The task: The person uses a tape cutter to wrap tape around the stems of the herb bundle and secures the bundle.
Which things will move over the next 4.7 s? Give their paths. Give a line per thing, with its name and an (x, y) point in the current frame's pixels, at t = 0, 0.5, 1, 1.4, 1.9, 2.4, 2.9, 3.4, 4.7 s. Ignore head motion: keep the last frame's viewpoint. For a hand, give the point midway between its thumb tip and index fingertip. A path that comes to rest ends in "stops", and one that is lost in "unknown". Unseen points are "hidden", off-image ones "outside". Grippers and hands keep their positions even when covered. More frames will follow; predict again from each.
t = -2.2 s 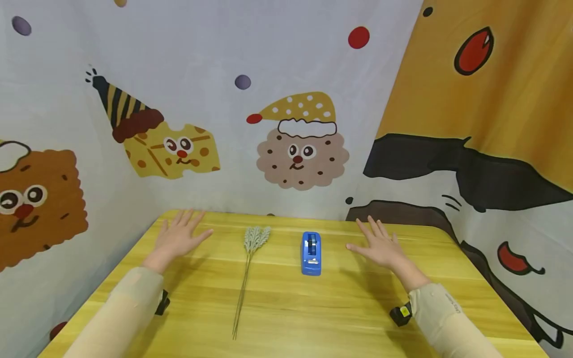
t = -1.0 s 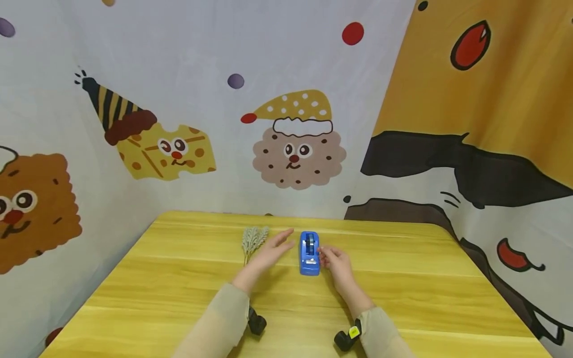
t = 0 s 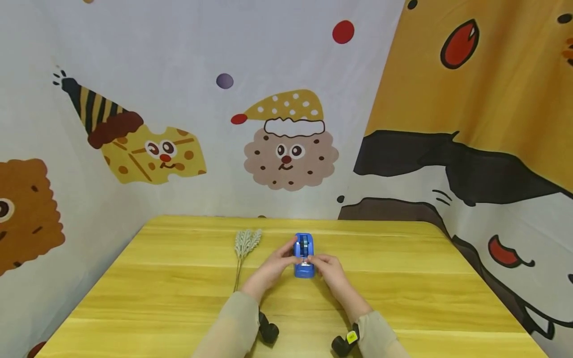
right hand: (309, 261) (306, 263) (306, 262) (307, 261) (306, 262) (307, 262) (307, 264) (307, 266) (307, 273)

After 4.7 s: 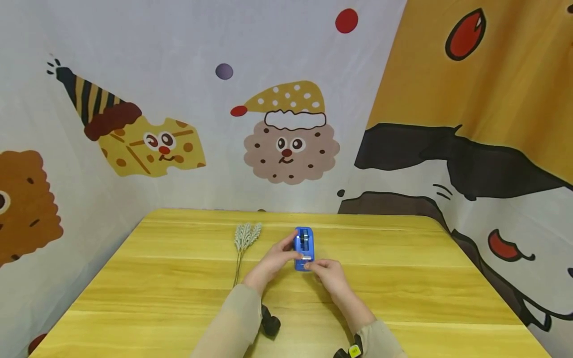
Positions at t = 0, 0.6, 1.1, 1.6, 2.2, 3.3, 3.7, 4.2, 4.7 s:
strip of clear tape: (306, 262) (307, 265) (307, 267) (308, 271) (308, 275) (308, 281) stops
right hand: (308, 268) (308, 274) (309, 277) (310, 283) (310, 290) (311, 301) stops

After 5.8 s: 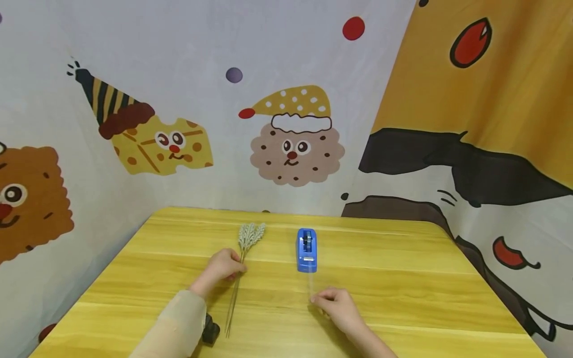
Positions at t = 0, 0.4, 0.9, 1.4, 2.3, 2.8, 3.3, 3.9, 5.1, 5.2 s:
dried herb bundle: (242, 262) (243, 260) (242, 251) (245, 236) (249, 250) (273, 310) (302, 322) (314, 285) (316, 290) (316, 289)
left hand: (243, 269) (242, 272) (241, 262) (246, 246) (241, 260) (261, 314) (293, 326) (304, 291) (310, 294) (310, 293)
right hand: (312, 301) (313, 302) (312, 302) (313, 302) (314, 301) (318, 296) (316, 288) (317, 286) (315, 293) (314, 294)

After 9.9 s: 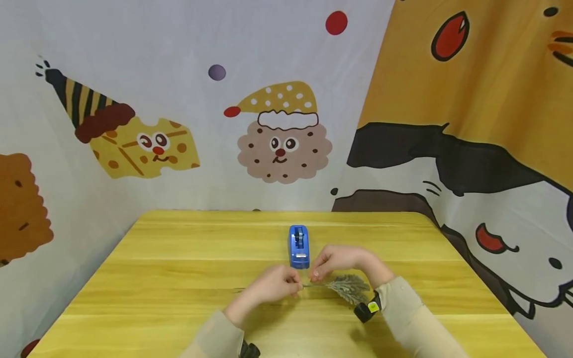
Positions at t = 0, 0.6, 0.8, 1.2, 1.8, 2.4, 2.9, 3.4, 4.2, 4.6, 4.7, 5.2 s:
right hand: (314, 278) (316, 290) (316, 290) (316, 290) (315, 287) (315, 289) (315, 289) (315, 288) (315, 285) stops

